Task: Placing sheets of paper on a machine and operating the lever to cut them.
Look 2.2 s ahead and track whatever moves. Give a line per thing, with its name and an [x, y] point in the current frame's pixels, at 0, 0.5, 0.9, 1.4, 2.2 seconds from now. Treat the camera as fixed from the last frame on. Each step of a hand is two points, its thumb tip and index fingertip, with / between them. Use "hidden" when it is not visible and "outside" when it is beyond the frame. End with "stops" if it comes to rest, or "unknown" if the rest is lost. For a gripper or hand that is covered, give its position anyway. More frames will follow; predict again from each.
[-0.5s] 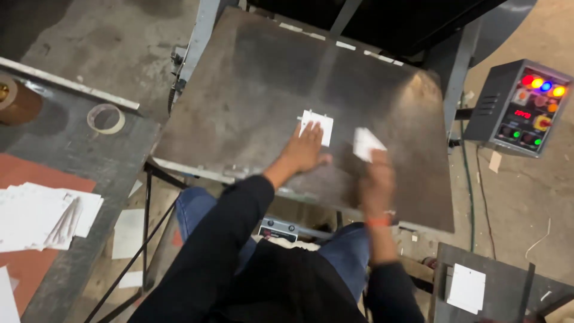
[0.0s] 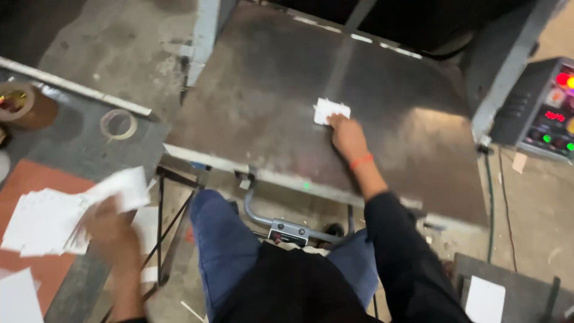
white paper card: [331, 112] hidden hidden hidden [309, 161]
white paper card: [485, 301] [485, 301] [503, 269] [513, 274] [325, 143]
left hand: [130, 220]/[120, 205] [206, 225]/[205, 212] [280, 219]/[281, 208] [282, 204]/[284, 201] [319, 202]/[313, 164]
right hand: [331, 124]/[328, 118] [340, 183]/[337, 175] [468, 259]/[488, 270] [493, 275]/[492, 271] [330, 156]/[325, 142]

